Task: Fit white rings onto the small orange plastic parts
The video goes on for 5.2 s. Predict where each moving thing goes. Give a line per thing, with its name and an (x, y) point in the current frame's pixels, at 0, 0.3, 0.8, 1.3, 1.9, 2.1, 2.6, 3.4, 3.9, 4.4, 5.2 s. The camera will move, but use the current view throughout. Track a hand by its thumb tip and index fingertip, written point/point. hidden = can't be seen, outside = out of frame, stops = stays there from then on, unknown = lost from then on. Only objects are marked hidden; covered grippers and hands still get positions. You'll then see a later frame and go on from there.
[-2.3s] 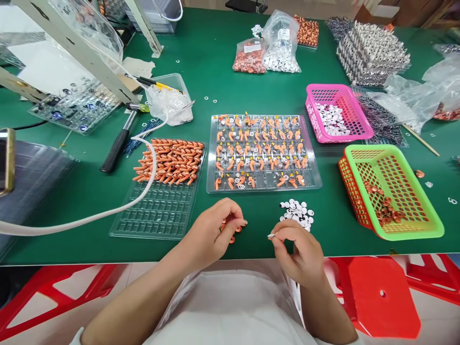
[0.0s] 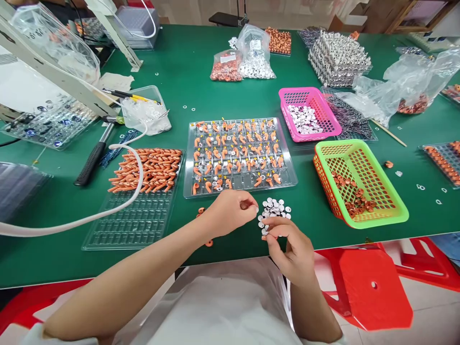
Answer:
small curved orange plastic part: (264, 237) (245, 237) (233, 234) (234, 230) (229, 232) (228, 232) (229, 232) (230, 229) (236, 228) (237, 228) (233, 230)
left hand: (255, 207)/(256, 213) (243, 220)/(245, 223) (231, 227)/(234, 219) (225, 227)/(228, 223) (224, 231)/(229, 224) (224, 230)/(229, 228) (223, 231)/(229, 231) (228, 228)/(234, 224) (227, 229)/(231, 229) (228, 231)/(232, 231) (222, 230)/(227, 231)
right hand: (271, 236)/(268, 241) (251, 241)/(245, 244) (238, 240)/(233, 243) (241, 230)/(236, 233) (232, 226)/(232, 235) (233, 228)/(233, 236) (233, 230)/(233, 236) (234, 230)/(235, 228) (234, 235)/(233, 227) (235, 234)/(236, 226) (229, 236)/(230, 230)

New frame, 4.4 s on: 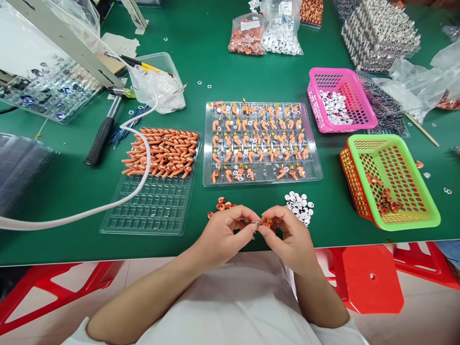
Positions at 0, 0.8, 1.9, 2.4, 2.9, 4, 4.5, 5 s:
small curved orange plastic part: (265, 222) (261, 224) (249, 227) (264, 230) (264, 227) (254, 228) stops
small white ring: (257, 223) (254, 224) (250, 224) (266, 226) (266, 225) (255, 226) (259, 224) (255, 222)
round copper-orange cap: hidden hidden hidden hidden (247, 206) (249, 216) (252, 221) (250, 222)
left hand: (258, 226)/(261, 225) (250, 223)/(254, 225) (242, 223)/(239, 215) (242, 217)/(245, 217) (245, 210)/(247, 213) (252, 221)/(258, 215) (255, 226)/(256, 217) (255, 224)/(259, 222)
right hand: (262, 228)/(263, 220) (257, 230)/(258, 223) (256, 228)/(249, 227) (271, 228)/(266, 231) (270, 227)/(265, 229) (260, 230)/(254, 231) (262, 226)/(261, 226) (258, 221)/(257, 228)

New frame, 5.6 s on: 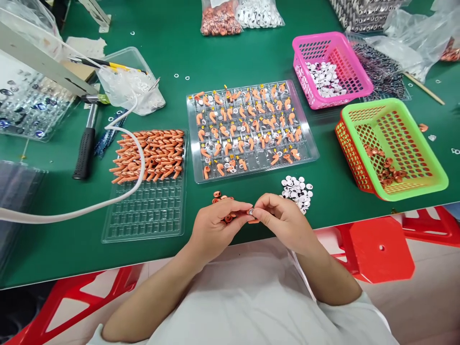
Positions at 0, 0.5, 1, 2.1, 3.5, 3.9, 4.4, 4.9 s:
small curved orange plastic part: (253, 219) (250, 218) (253, 229) (248, 237) (255, 216) (260, 213) stops
round copper-orange cap: (249, 212) (248, 214) hidden (247, 224) (250, 209) (251, 212) (252, 215) (255, 215)
left hand: (250, 214)/(252, 210) (250, 219)/(250, 214) (247, 219)/(253, 219) (250, 228)/(258, 220) (252, 213)/(251, 209) (253, 212)/(256, 207) (250, 214)/(254, 212) (255, 216)/(263, 210)
right hand: (253, 211)/(255, 217) (251, 212)/(255, 218) (252, 214)/(256, 223) (252, 224)/(249, 235) (256, 223)/(253, 212) (261, 217)/(254, 208) (262, 218)/(254, 209) (260, 214)/(259, 211)

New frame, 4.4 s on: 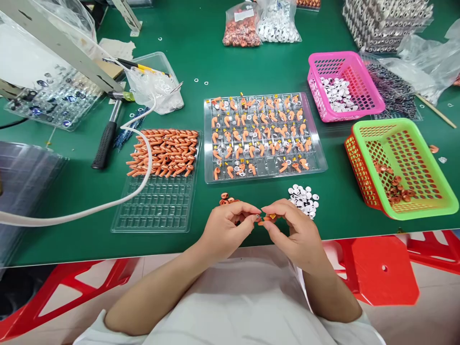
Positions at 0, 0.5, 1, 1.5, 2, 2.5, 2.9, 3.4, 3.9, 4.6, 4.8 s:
small curved orange plastic part: (268, 218) (269, 219) (266, 221) (260, 235) (264, 226) (262, 222) (265, 216) (264, 221) (262, 223) (269, 215) (270, 217)
round copper-orange cap: (258, 219) (261, 220) (262, 220) hidden hidden hidden hidden hidden hidden (271, 216) (272, 218)
left hand: (256, 218)/(261, 216) (262, 221)/(269, 216) (263, 223)/(267, 216) (262, 232)/(267, 230) (261, 225)/(275, 223) (266, 229)/(270, 223) (258, 219)/(260, 212) (253, 217)/(258, 218) (252, 219)/(259, 222) (261, 224)/(267, 222) (256, 216)/(262, 217)
right hand: (268, 223)/(261, 213) (266, 219)/(266, 217) (269, 220)/(266, 222) (267, 231)/(258, 231) (268, 224)/(262, 224) (264, 222)/(260, 220) (266, 222)/(263, 208) (270, 226)/(267, 208) (266, 225)/(264, 218) (282, 217)/(274, 215) (284, 220)/(273, 217)

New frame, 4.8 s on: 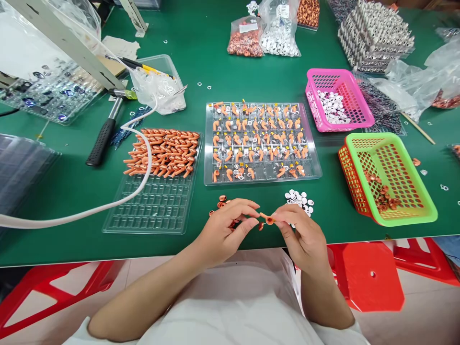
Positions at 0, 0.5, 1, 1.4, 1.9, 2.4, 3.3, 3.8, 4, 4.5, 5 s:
small curved orange plastic part: (267, 220) (265, 230) (265, 221) (268, 219) (266, 214) (266, 215) (265, 213) (263, 217) stops
round copper-orange cap: (270, 221) (265, 229) (263, 220) hidden hidden hidden hidden hidden (263, 223) stops
left hand: (254, 219)/(260, 220) (266, 235)/(273, 234) (260, 222)/(267, 219) (268, 219)/(271, 214) (265, 219)/(266, 212) (265, 218)/(268, 212) (264, 219)/(268, 209) (266, 222)/(269, 217) (263, 214)/(263, 212) (263, 214)/(262, 211) (261, 219)/(262, 214)
right hand: (281, 224)/(271, 220) (277, 229)/(265, 228) (274, 223)/(269, 223) (273, 221)/(269, 220) (272, 220)/(272, 219) (272, 218)/(271, 220) (272, 220)/(265, 218) (268, 218)/(266, 223) (266, 224)/(263, 217) (265, 226)/(262, 226) (264, 230)/(262, 225)

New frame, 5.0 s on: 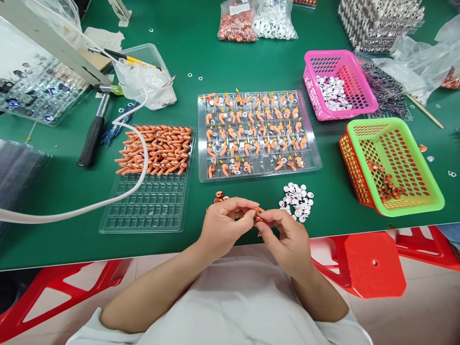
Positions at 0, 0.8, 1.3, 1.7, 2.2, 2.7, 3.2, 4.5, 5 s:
small curved orange plastic part: (259, 211) (262, 210) (259, 210) (260, 209) (261, 209) (265, 209) (268, 209) (268, 225) (267, 224)
round copper-orange cap: (257, 218) (263, 214) (261, 216) (262, 213) (263, 213) (266, 210) (268, 210) (268, 226) (268, 225)
left hand: (258, 215)/(259, 209) (261, 212)/(264, 206) (256, 211)/(260, 206) (260, 211)/(262, 205) (260, 211)/(262, 206) (261, 213)/(266, 205) (260, 222)/(275, 209) (261, 230)/(273, 229) (260, 228)/(271, 228)
right hand: (262, 226)/(260, 221) (268, 217)/(266, 213) (261, 223)/(262, 213) (265, 218)/(262, 211) (266, 216)/(263, 210) (269, 218)/(265, 208) (272, 217)/(268, 207) (273, 230)/(269, 221) (273, 227)/(269, 220)

